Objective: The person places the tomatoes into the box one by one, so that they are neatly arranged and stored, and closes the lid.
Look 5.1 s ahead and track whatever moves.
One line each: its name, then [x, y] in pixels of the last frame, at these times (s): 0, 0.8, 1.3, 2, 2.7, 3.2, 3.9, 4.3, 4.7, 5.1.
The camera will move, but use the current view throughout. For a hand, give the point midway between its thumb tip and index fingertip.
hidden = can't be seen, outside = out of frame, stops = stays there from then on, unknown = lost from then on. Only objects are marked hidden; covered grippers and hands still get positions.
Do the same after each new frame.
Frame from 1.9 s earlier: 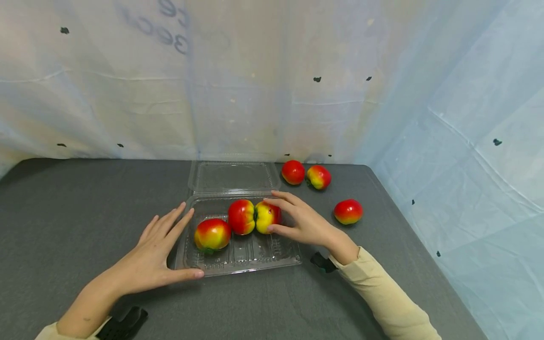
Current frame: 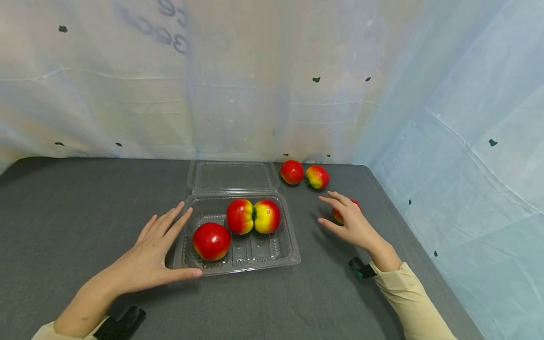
red and yellow tomato: [347, 212] [347, 212] [350, 214] [354, 216] [346, 211] [336, 205] [325, 200] [317, 198] [309, 197] [301, 199]
right hand: [317, 212] [327, 217] [336, 218] [340, 218] [333, 213] [323, 209] [312, 206] [305, 203] [297, 203] [289, 205]

